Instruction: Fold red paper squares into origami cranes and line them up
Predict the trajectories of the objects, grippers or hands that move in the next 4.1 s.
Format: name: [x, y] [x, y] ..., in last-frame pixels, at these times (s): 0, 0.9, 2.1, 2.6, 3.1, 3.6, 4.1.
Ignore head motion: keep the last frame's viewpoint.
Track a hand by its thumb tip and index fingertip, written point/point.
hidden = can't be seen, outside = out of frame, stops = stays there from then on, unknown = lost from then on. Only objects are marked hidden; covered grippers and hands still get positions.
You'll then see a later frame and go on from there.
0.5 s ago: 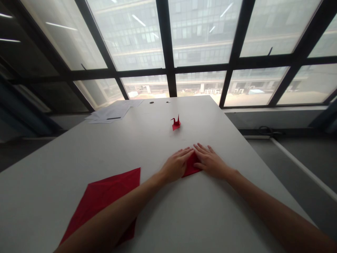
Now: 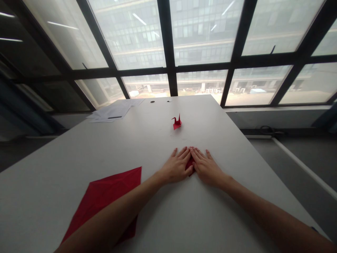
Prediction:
left hand: [194, 167]/[196, 150] [193, 163]/[196, 155] [193, 162]/[187, 146] [191, 162]/[193, 148] unknown
right hand: [195, 164]/[189, 151] [197, 158]/[199, 149] [193, 160]/[191, 148] [193, 160]/[191, 148] [194, 160]/[191, 148] [194, 159]/[195, 147] [194, 161]/[190, 148]

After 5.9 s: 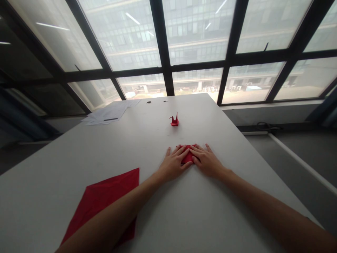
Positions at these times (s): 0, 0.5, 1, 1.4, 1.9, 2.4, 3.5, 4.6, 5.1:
left hand: [192, 163]/[191, 148] [193, 164]/[190, 147] [190, 160]/[180, 146] [192, 163]/[193, 152] [190, 162]/[191, 158] [187, 156]/[190, 158] [193, 164]/[191, 149] [196, 166]/[195, 152] [188, 157]/[189, 152]
right hand: [194, 157]/[187, 148] [192, 159]/[188, 148] [194, 156]/[191, 147] [198, 153]/[194, 145] [201, 154]/[192, 155] [194, 156]/[191, 156] [191, 161]/[190, 147] [200, 150]/[197, 141] [193, 156]/[191, 159]

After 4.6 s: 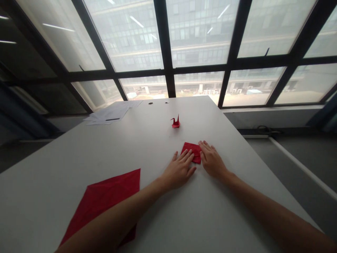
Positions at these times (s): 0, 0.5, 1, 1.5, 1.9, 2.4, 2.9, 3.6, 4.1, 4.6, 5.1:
partly folded red origami paper: [191, 153] [191, 154] [192, 158] [192, 158] [190, 158] [190, 160] [191, 159] [189, 159] [190, 158] stops
left hand: [196, 168]/[196, 154] [189, 158]/[190, 154] [187, 159]/[189, 156] [187, 158]/[189, 156] [187, 159]/[191, 152] [187, 159]/[190, 150] [188, 161]/[190, 148] [191, 163]/[188, 146] [184, 156]/[187, 145] [185, 155]/[187, 149] [185, 151]/[188, 150]
right hand: [201, 152]/[198, 143] [194, 158]/[192, 161] [200, 152]/[198, 148] [200, 155]/[194, 147] [193, 160]/[191, 162] [194, 160]/[189, 162] [194, 161]/[190, 163] [194, 162]/[189, 162] [202, 153]/[197, 152] [200, 155]/[197, 156] [199, 155]/[197, 152]

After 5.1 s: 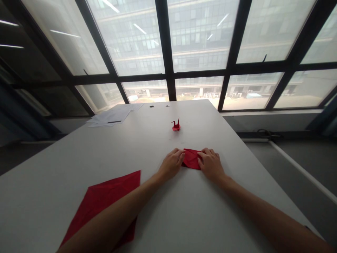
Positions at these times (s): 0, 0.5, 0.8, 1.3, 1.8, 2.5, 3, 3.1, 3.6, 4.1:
left hand: [185, 153]/[188, 153] [185, 156]/[184, 157] [184, 161]/[185, 157] [191, 166]/[192, 152] [192, 166]/[192, 151] [188, 160]/[189, 152] [190, 165]/[189, 151] [191, 165]/[190, 153] [192, 166]/[190, 155] [192, 163]/[189, 156]
right hand: [199, 158]/[197, 155] [201, 156]/[197, 154] [195, 161]/[193, 154] [194, 164]/[189, 153] [193, 166]/[189, 151] [199, 159]/[191, 156] [201, 157]/[196, 152] [201, 157]/[196, 154] [204, 155]/[197, 151] [194, 162]/[193, 156]

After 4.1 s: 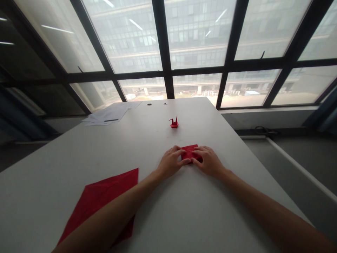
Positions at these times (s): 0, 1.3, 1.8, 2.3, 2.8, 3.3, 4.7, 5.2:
partly folded red origami paper: [190, 154] [191, 158] [190, 159] [191, 161] [189, 166] [189, 169] [191, 166] [192, 166]
left hand: [190, 160]/[187, 153] [184, 155]/[189, 154] [182, 151]/[183, 158] [182, 153]/[187, 146] [181, 152]/[183, 140] [190, 161]/[193, 158] [191, 167]/[197, 161] [188, 163]/[194, 153]
right hand: [192, 159]/[191, 153] [200, 153]/[197, 153] [199, 148]/[193, 148] [196, 148]/[192, 150] [194, 155]/[191, 151] [193, 158]/[189, 155] [196, 154]/[194, 146] [196, 153]/[195, 145]

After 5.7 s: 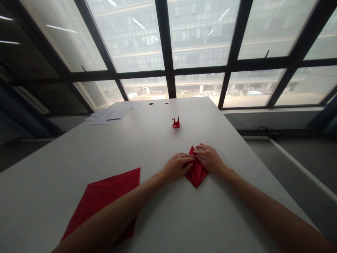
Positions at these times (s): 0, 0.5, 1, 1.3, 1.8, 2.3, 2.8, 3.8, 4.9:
left hand: [192, 165]/[198, 161] [190, 163]/[196, 160] [189, 163]/[194, 158] [190, 163]/[194, 159] [189, 163]/[194, 158] [190, 163]/[193, 160] [189, 164]/[193, 158] [189, 160]/[194, 158] [199, 173]/[204, 167]
right hand: [197, 155]/[192, 152] [198, 156]/[191, 152] [198, 156]/[191, 152] [198, 156]/[192, 152] [198, 156]/[192, 151] [196, 163]/[194, 165] [196, 162]/[197, 168] [198, 158]/[194, 160] [205, 149]/[199, 148]

